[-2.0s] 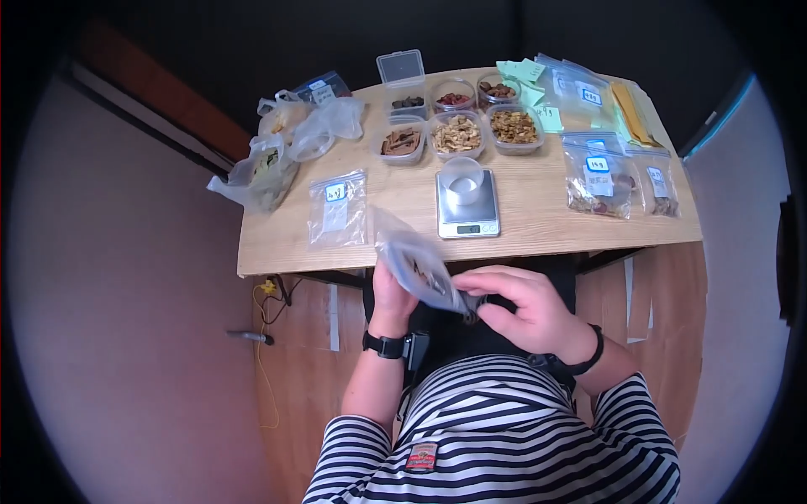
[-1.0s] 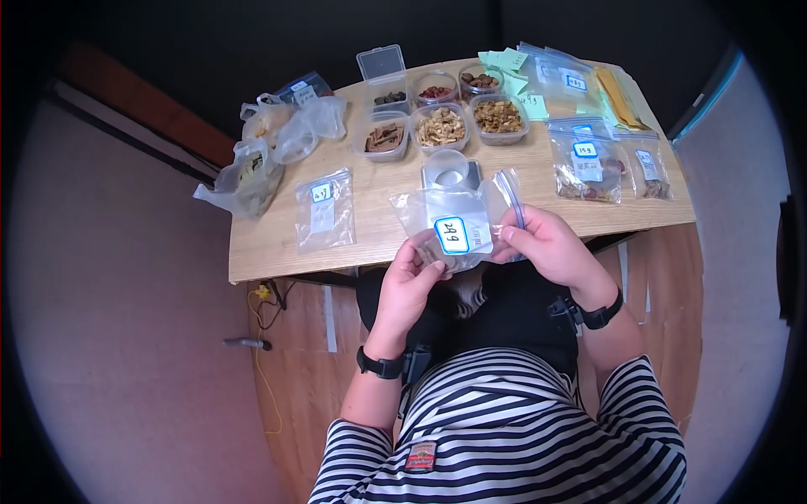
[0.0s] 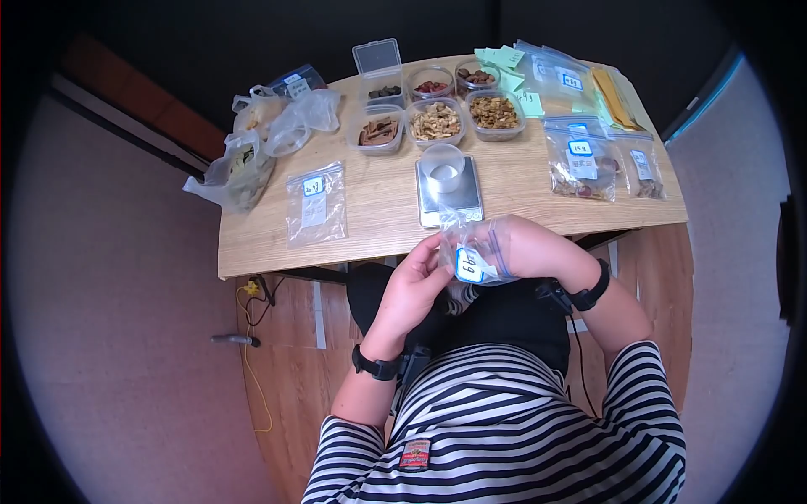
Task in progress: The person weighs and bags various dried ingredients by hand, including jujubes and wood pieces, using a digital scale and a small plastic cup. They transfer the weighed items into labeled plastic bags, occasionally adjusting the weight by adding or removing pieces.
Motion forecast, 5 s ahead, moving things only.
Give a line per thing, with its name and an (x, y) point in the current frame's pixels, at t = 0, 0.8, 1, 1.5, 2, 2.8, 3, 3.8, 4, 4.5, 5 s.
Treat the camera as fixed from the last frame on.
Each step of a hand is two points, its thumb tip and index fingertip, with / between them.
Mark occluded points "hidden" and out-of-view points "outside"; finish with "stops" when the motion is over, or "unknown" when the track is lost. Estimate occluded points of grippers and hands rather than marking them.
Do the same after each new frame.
clear zip bag labeled 29g: (474, 251) (423, 225) (382, 206) (351, 196) (354, 201) (358, 198) (367, 198) (468, 207) (476, 204) (480, 204) (490, 226)
long brown bark piece: hidden (443, 209) (424, 187) (376, 120) hidden hidden hidden hidden hidden hidden hidden
left hand: (452, 268)/(453, 233) (397, 243)/(396, 220) (359, 230)/(358, 207) (340, 223)/(337, 201) (340, 224)/(338, 201) (344, 222)/(342, 197) (350, 224)/(350, 199) (445, 262)/(433, 217) (449, 256)/(440, 217) (445, 250)/(444, 220) (459, 262)/(458, 224)
right hand: (471, 259)/(461, 249) (439, 230)/(437, 218) (430, 183)/(422, 175) (374, 112)/(378, 109) (363, 124)/(372, 124) (338, 109)/(344, 123) (369, 177)/(371, 174) (503, 189)/(489, 195) (543, 173)/(507, 190) (528, 204)/(498, 201) (496, 243)/(483, 225)

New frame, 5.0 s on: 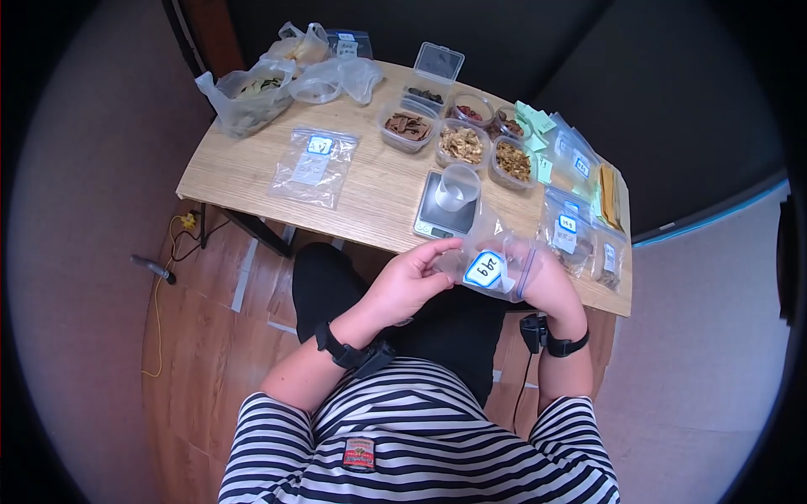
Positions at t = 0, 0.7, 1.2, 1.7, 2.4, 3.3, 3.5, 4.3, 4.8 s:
clear zip bag labeled 29g: (490, 257) (490, 255) (484, 258) (479, 263) (480, 256) (467, 250) (466, 246) (397, 204) (357, 169)
flat brown bark pieces: hidden hidden hidden hidden hidden (490, 258) (488, 255) (492, 241) (456, 148)
left hand: (450, 278)/(459, 243) (449, 269)/(462, 249) (452, 277)/(462, 252) (453, 278)/(462, 259) (442, 270)/(450, 251) (428, 257)/(438, 246) (424, 257)/(435, 243) (352, 217)/(374, 203) (333, 190)/(352, 175)
right hand: (492, 274)/(483, 253) (488, 267)/(486, 253) (477, 274)/(472, 258) (471, 277)/(469, 264) (480, 267)/(472, 254) (504, 264)/(494, 248) (506, 263)/(495, 246) (508, 251)/(498, 234) (470, 155)/(459, 143)

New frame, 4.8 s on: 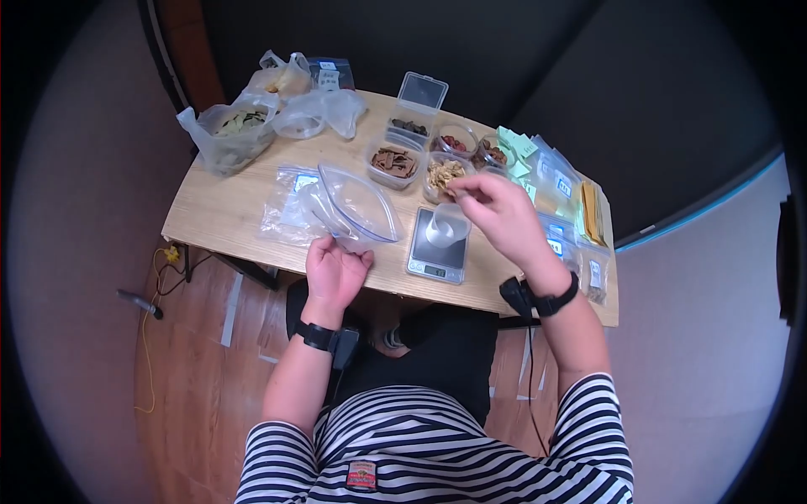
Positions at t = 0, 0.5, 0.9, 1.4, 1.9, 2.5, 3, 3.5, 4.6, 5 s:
clear zip bag labeled 29g: (348, 210) (347, 214) (348, 214) (355, 215) (437, 256) (470, 263) (480, 277) (481, 295) (473, 309) (470, 307)
flat brown bark pieces: (450, 192) (402, 156) hidden hidden hidden hidden hidden hidden hidden hidden
left hand: (325, 233)/(344, 217) (325, 235)/(344, 219) (325, 235)/(344, 218) (328, 236)/(348, 220) (396, 272)/(412, 267) (422, 293)/(425, 279) (432, 295)/(436, 281) (441, 307)/(449, 293) (448, 320)/(454, 316) (446, 320)/(449, 317)
right hand: (465, 199)/(453, 186) (410, 158)/(403, 156) (407, 157)/(406, 153) (415, 149)/(411, 153) (461, 275)/(447, 268) (507, 267)/(489, 270) (494, 293)/(478, 279) (478, 315)/(463, 285) (464, 324)/(456, 311) (460, 323)/(456, 305)

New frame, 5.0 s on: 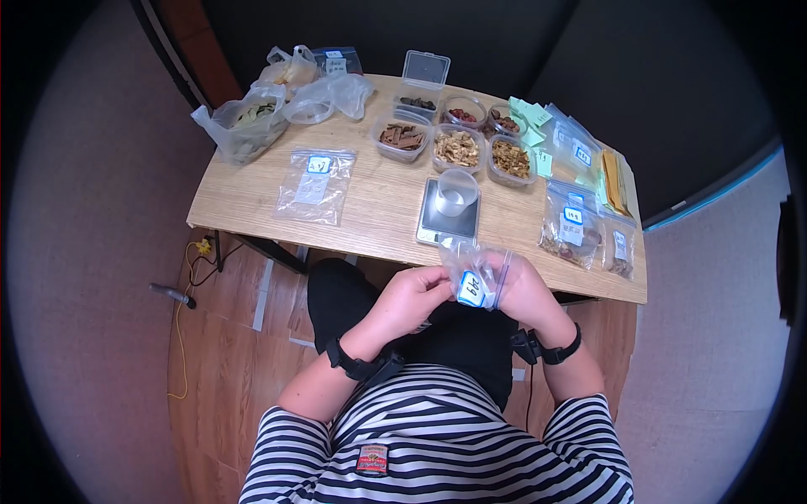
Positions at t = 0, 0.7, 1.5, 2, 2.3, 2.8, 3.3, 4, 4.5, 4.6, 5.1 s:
clear zip bag labeled 29g: (477, 273) (480, 255) (481, 253) (468, 274) (464, 270) (464, 262) (418, 237) (376, 207) (342, 203) stops
small brown bark piece: hidden hidden hidden hidden hidden hidden (495, 254) (480, 230) (423, 137) (412, 128) hidden
left hand: (452, 287)/(457, 285) (440, 275)/(454, 270) (440, 281)/(445, 253) (447, 290)/(450, 272) (443, 290)/(447, 271) (443, 278)/(445, 255) (384, 253)/(392, 261) (352, 233)/(371, 222) (324, 230)/(342, 220) stops
right hand: (465, 290)/(461, 271) (482, 263)/(476, 253) (483, 269)/(479, 255) (457, 284)/(455, 277) (462, 270)/(457, 269) (477, 252)/(472, 250) (498, 238)/(495, 242) (488, 217)/(480, 220) (415, 125)/(422, 133) (410, 124)/(417, 131) (380, 148)/(390, 152)

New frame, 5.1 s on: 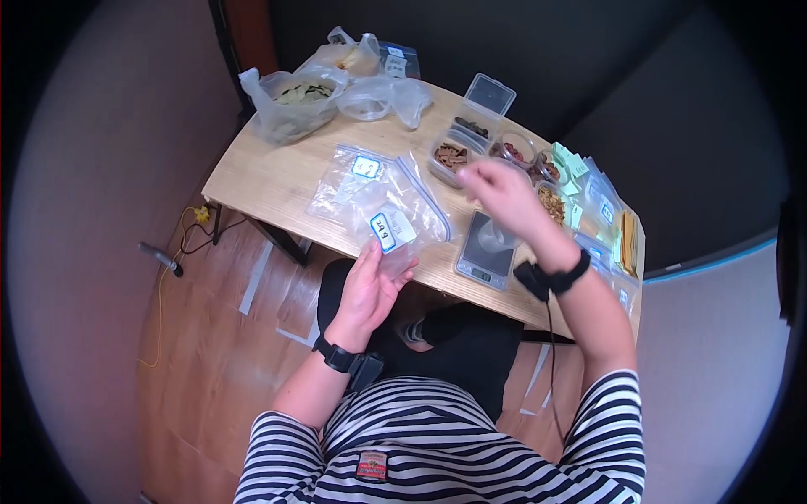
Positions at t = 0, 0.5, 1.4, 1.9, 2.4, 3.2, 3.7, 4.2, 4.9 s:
clear zip bag labeled 29g: (401, 217) (428, 244) (437, 320) (432, 294) (373, 231) (349, 184) (363, 184) (361, 184) (356, 185)
left hand: (372, 241)/(389, 232) (396, 272)/(408, 279) (419, 279)/(420, 274) (396, 258)/(405, 261) (346, 219)/(356, 218) (340, 154)/(324, 140) (392, 231)/(370, 183) (387, 236)/(366, 183) (385, 219)/(369, 169)
right hand: (458, 177)/(460, 181) (490, 259)/(494, 262) (489, 318)/(486, 290) (458, 332)/(448, 332) (516, 295)/(512, 301) (532, 275)/(531, 285) stops

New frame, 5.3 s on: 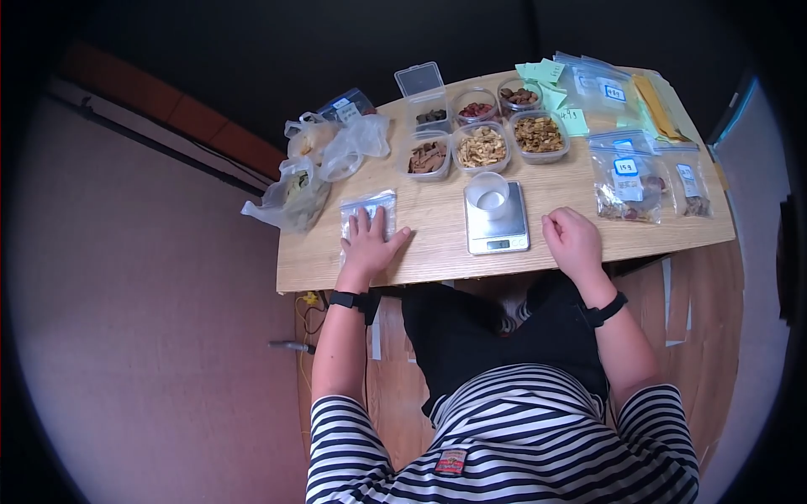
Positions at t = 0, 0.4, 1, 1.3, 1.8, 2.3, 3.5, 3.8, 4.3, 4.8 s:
clear zip bag of dried slices labeled 19g: (627, 185) (627, 185) (627, 185) (627, 185) (627, 185) (625, 190) (575, 187) (570, 217) (553, 233) (571, 229)
left hand: (409, 232)/(377, 207) (401, 232)/(371, 204) (429, 227)/(434, 236) (432, 228)/(433, 242) (432, 229)/(433, 240) (432, 229)/(432, 242) (505, 260)/(508, 265) (561, 261)/(557, 271) (568, 242)/(564, 253) (583, 268)/(576, 268)
right hand: (546, 219)/(554, 227) (548, 219)/(553, 225) (544, 223)/(551, 229) (563, 214)/(564, 214) (619, 160)/(619, 141) (625, 163)/(629, 158) (621, 168)/(628, 165) (601, 207)/(607, 209) (582, 258)/(576, 237) (580, 232)/(572, 204)

